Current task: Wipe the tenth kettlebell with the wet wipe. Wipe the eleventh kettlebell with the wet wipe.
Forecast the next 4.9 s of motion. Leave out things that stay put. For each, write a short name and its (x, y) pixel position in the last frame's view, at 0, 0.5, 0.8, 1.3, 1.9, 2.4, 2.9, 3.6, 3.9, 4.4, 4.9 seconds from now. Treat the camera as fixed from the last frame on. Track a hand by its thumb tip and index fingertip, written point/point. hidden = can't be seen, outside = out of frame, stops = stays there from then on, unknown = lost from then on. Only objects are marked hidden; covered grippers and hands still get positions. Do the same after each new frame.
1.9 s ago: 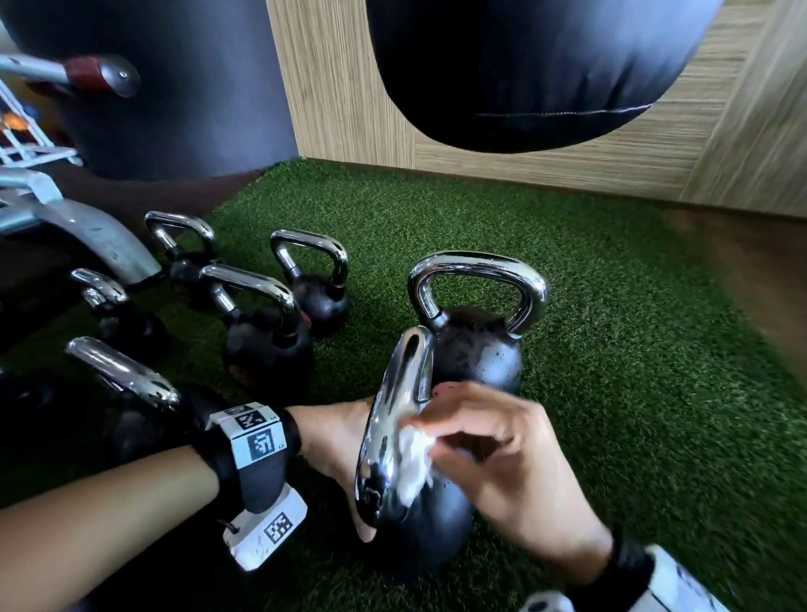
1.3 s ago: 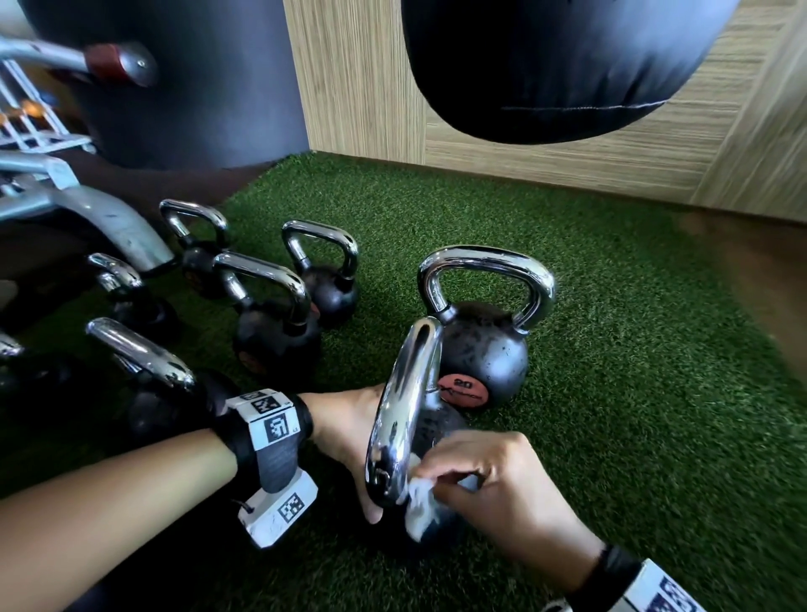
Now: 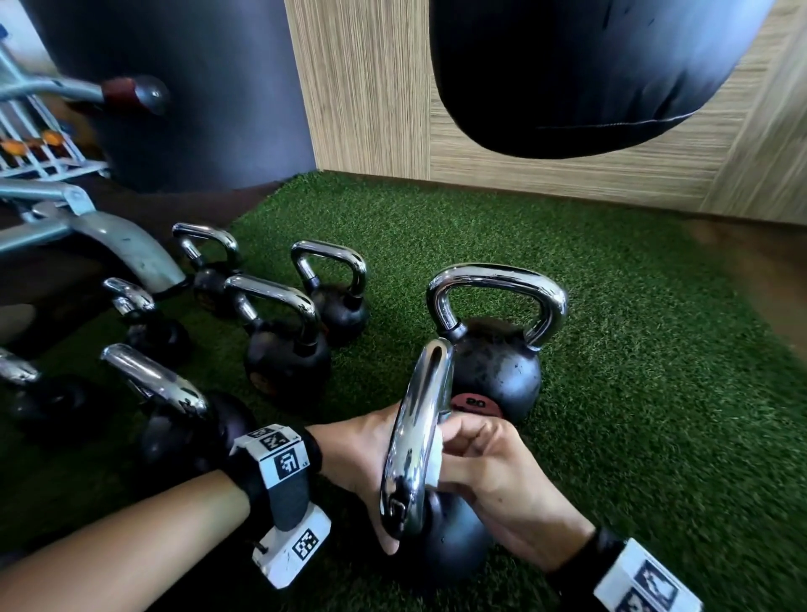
white wet wipe: (435, 457) (449, 394) (457, 377) (453, 414) (435, 454) (456, 464) (524, 453) (551, 372) (551, 335) (519, 261) (480, 269)
black kettlebell with chrome handle: (429, 490) (434, 485) (436, 483) (440, 479) (429, 483) (431, 489) (412, 493) (393, 468) (393, 468) hidden hidden
left hand: (442, 518)/(467, 437) (415, 505)/(439, 415) (431, 519)/(448, 435) (399, 545)/(460, 404) (409, 399)/(449, 339) (414, 371)/(429, 368) (351, 433)/(365, 395) (410, 323)/(414, 324) (454, 311)/(432, 317) (451, 348)/(455, 323) (470, 331)/(468, 327)
right hand: (409, 482)/(416, 456) (435, 410)/(442, 396) (444, 387)/(456, 386) (443, 417)/(448, 413) (349, 499)/(401, 469) (400, 513)/(435, 485) (478, 495)/(472, 453) (529, 371)/(530, 343) (540, 358)/(535, 314) (502, 262)/(513, 249) (493, 271)/(481, 274)

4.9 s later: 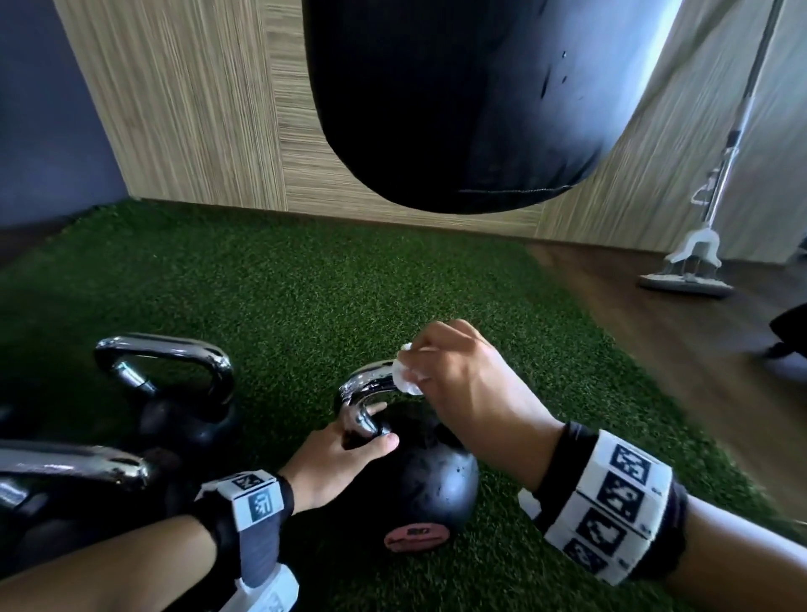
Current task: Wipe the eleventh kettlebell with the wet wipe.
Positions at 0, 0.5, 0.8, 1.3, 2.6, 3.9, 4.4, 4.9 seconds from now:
white wet wipe: (406, 372) (477, 372) (511, 387) (504, 430) (393, 352) (348, 448) (344, 430) (399, 377)
left hand: (397, 441)/(388, 426) (395, 439)/(389, 410) (395, 438)/(389, 407) (393, 439)/(387, 406) (384, 355)/(391, 332) (355, 448)/(359, 450) (370, 422)/(347, 447) (406, 383)/(403, 403)
right hand: (424, 374)/(409, 379) (470, 370)/(463, 369) (501, 391)/(492, 390) (503, 435)/(502, 430) (478, 405)/(494, 359) (449, 432)/(451, 413) (461, 482)/(460, 443) (427, 445)/(431, 403)

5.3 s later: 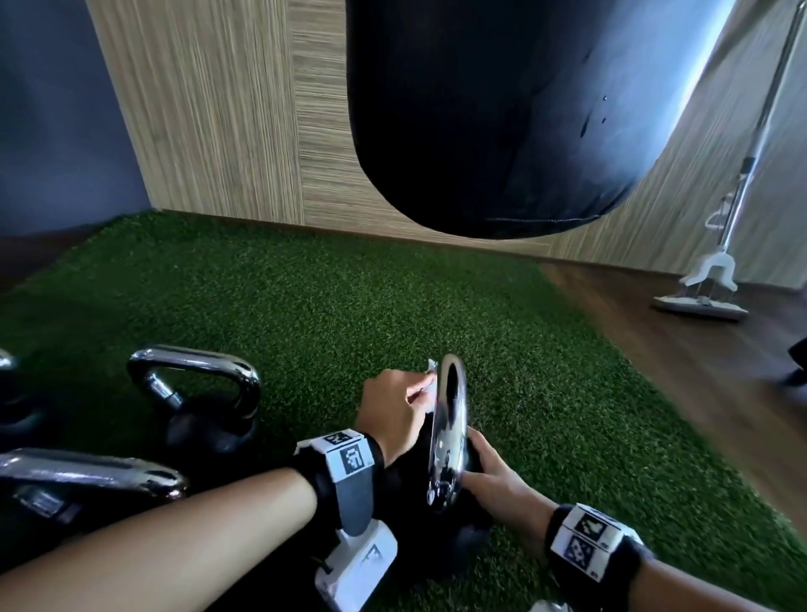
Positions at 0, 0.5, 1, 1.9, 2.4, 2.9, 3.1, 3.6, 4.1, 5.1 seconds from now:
white wet wipe: (429, 384) (431, 369) (421, 425) (409, 498) (434, 412) (460, 396) (497, 377) (467, 392) (460, 408) (448, 403)
black kettlebell with chrome handle: (439, 477) (436, 477) (433, 478) (436, 477) (451, 492) (451, 492) (451, 492) (441, 476) (438, 476) (434, 479)
left hand: (434, 384)/(435, 396) (435, 368)/(434, 360) (421, 427)/(427, 414) (411, 506)/(414, 488) (423, 433)/(431, 400) (452, 403)/(428, 347) (434, 478)/(415, 360) (468, 507)/(444, 421) (433, 533)/(441, 454) (429, 550)/(430, 430)
right hand: (430, 477)/(445, 423) (434, 485)/(441, 428) (436, 485)/(441, 426) (434, 482)/(441, 425) (461, 429)/(457, 381) (467, 413)/(462, 387) (498, 385)/(499, 368) (464, 399)/(469, 388) (455, 413)/(464, 411) (459, 408)/(453, 389)

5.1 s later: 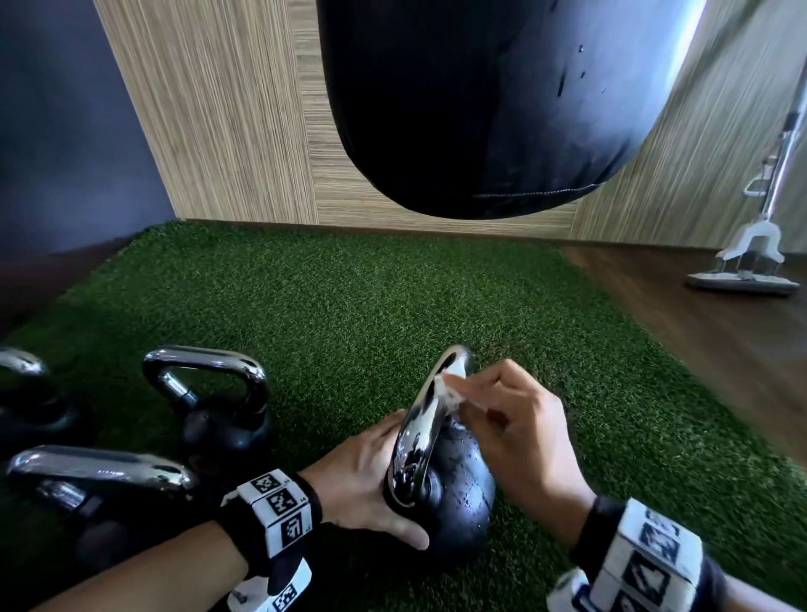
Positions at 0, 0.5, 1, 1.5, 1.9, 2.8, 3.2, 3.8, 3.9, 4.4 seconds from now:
white wet wipe: (448, 391) (419, 472) (435, 465) (433, 428) (432, 402) (473, 382) (465, 395) (472, 356) (475, 355) (511, 385)
left hand: (434, 542)/(436, 421) (436, 546)/(448, 436) (431, 539)/(442, 435) (428, 548)/(442, 432) (431, 546)/(444, 437) (434, 547)/(439, 419) (424, 537)/(440, 423) (444, 464)/(442, 414) (444, 478)/(429, 421) (399, 441)/(439, 350)
right hand: (460, 396)/(452, 377) (435, 485)/(414, 471) (435, 474)/(431, 466) (434, 462)/(442, 472) (438, 424)/(418, 415) (455, 390)/(476, 383) (447, 408)/(470, 401) (458, 375)/(443, 355) (458, 366)/(446, 354) (491, 400)/(493, 364)

